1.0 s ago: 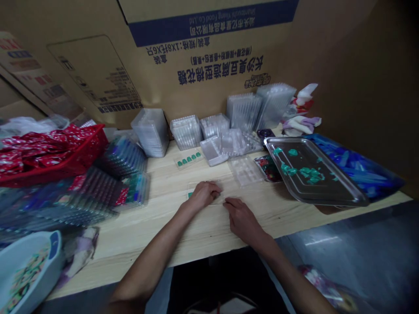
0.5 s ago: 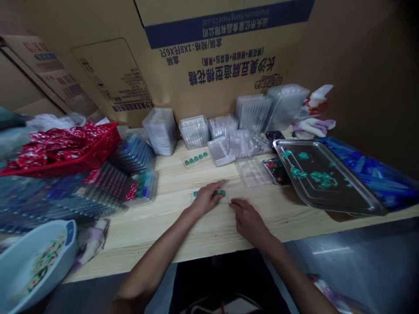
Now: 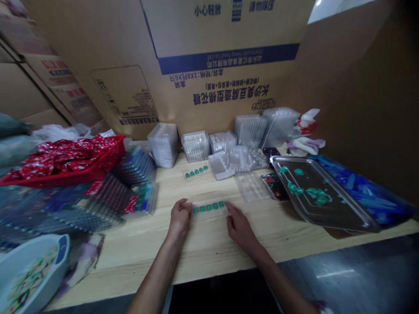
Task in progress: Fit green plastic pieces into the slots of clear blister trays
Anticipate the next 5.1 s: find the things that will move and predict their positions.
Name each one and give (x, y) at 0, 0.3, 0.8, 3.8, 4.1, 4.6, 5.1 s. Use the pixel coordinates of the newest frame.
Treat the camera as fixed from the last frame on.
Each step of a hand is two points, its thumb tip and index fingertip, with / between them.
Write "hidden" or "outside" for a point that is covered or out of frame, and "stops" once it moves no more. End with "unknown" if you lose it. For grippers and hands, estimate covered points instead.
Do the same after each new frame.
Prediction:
clear blister tray with green pieces: (208, 208) (190, 186) hidden (188, 173) stops
clear blister tray: hidden hidden hidden (243, 156) (241, 155) (253, 131) (233, 156)
left hand: (193, 204)/(188, 199) (178, 188)/(174, 181) unknown
right hand: (229, 218)/(223, 203) (232, 216)/(226, 202) (242, 179)/(244, 168) (252, 162)/(252, 160) (251, 159)/(247, 155) (270, 137)/(269, 129) (255, 174)/(247, 160)

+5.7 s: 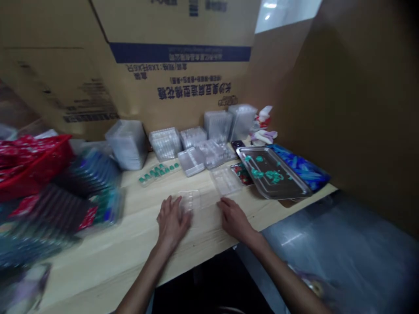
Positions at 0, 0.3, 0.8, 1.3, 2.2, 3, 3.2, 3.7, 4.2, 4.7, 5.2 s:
clear blister tray: (187, 203) (200, 200) (206, 196) (203, 201) (198, 212) (200, 207) (202, 208) (202, 205) (202, 207) (202, 210) (202, 213)
small green plastic piece: hidden hidden (273, 171) (226, 178) (202, 183) (194, 188) (203, 192) stops
small green plastic piece: hidden hidden hidden hidden hidden hidden hidden hidden (260, 156) (226, 181) (205, 194)
left hand: (188, 212)/(182, 200) (206, 217)/(199, 205) (217, 198)/(219, 194) (225, 178)/(227, 173) (202, 184)/(198, 181) (195, 189)/(196, 185) (202, 192)/(205, 191) (205, 192)/(207, 193) (200, 195)/(204, 195) (218, 180)/(220, 180) (204, 192)/(203, 191)
right hand: (225, 214)/(216, 205) (249, 191)/(238, 182) (277, 170)/(275, 168) (228, 174)/(224, 175) (208, 196)/(200, 184) (214, 221)/(204, 217) (215, 227)/(204, 225) (213, 226)/(203, 222) (262, 161)/(261, 154) (225, 182)/(222, 180) (216, 195)/(210, 188)

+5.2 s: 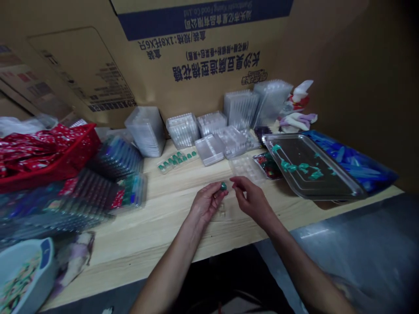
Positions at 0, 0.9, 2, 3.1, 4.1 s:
small green plastic piece: (223, 187) (222, 188) (218, 188) (209, 193) hidden
left hand: (222, 184)/(222, 184) (223, 192)/(220, 184) (218, 193)/(216, 186) (208, 194)/(206, 189) (227, 195)/(227, 194)
right hand: (236, 188)/(230, 180) (235, 194)/(223, 189) (231, 200)/(216, 197) (232, 199)/(219, 194) (233, 224)/(217, 216)

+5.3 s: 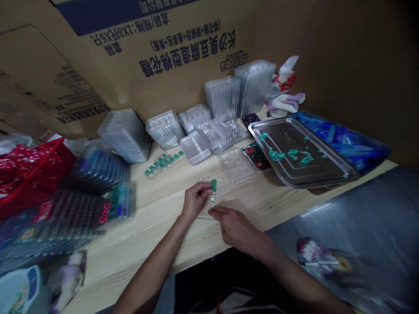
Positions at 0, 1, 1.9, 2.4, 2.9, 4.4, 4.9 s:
clear blister tray: (211, 200) (213, 199) (213, 200) (213, 201) (212, 200) (203, 194) (203, 194)
small green plastic piece: hidden hidden (233, 170) (202, 191) (213, 192) (207, 191) (207, 191)
small green plastic piece: hidden hidden hidden hidden hidden (244, 186) (205, 194)
left hand: (213, 190)/(213, 187) (211, 191)/(218, 188) (217, 177)/(218, 171) (204, 192)/(201, 186) (210, 194)/(215, 191) (235, 190)/(236, 186) (206, 196)/(203, 188)
right hand: (226, 225)/(208, 217) (228, 214)/(213, 211) (236, 166)/(228, 163) (226, 200)/(218, 193) (231, 229)/(216, 214) (250, 188)/(246, 183) (219, 212)/(204, 194)

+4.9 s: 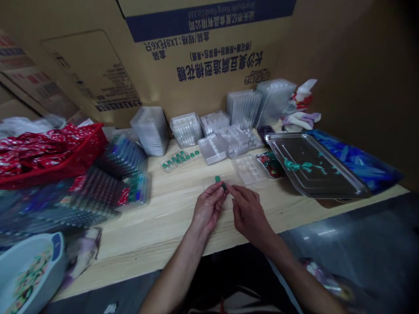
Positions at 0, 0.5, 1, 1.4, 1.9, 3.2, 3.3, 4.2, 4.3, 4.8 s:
small green plastic piece: hidden hidden hidden (281, 165) (244, 190) (227, 199) (217, 196) (223, 202) (217, 203) (214, 203)
left hand: (225, 189)/(222, 183) (217, 197)/(224, 194) (222, 197)/(228, 196) (226, 193)/(230, 191) (254, 187)/(253, 185) (224, 199)/(223, 195) (219, 198)/(218, 193) (226, 205)/(231, 206) (224, 206)/(230, 205) (225, 204)/(227, 203)
right hand: (236, 206)/(225, 187) (240, 218)/(227, 210) (241, 214)/(228, 206) (303, 165)/(298, 159) (257, 192)/(249, 186) (234, 200)/(231, 199) (238, 203)/(232, 200) (240, 218)/(230, 215) (240, 218)/(229, 215) (240, 216)/(230, 211)

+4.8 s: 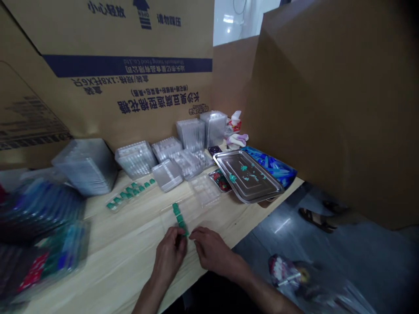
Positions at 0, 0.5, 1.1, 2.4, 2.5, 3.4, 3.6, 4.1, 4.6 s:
clear blister tray: (177, 221) (180, 223) (165, 222) (155, 237) (155, 235) (152, 234) (152, 233) (152, 233) (151, 237)
small green plastic piece: (185, 232) (157, 247) stops
small green plastic piece: hidden hidden (252, 169) (154, 232) stops
left hand: (184, 237)/(186, 235) (182, 229)/(183, 221) (174, 237)/(176, 224) (148, 225)/(151, 228) (149, 224)/(152, 227) (151, 226)/(151, 222) (150, 226)/(150, 222) (143, 230)/(144, 224) (163, 191)/(161, 178)
right hand: (199, 245)/(189, 244) (237, 179)/(236, 175) (254, 168)/(251, 163) (163, 228)/(156, 228) (164, 229)/(156, 228) (160, 234)/(154, 229) (160, 234)/(154, 227) (175, 218)/(167, 206) (174, 226)/(164, 219)

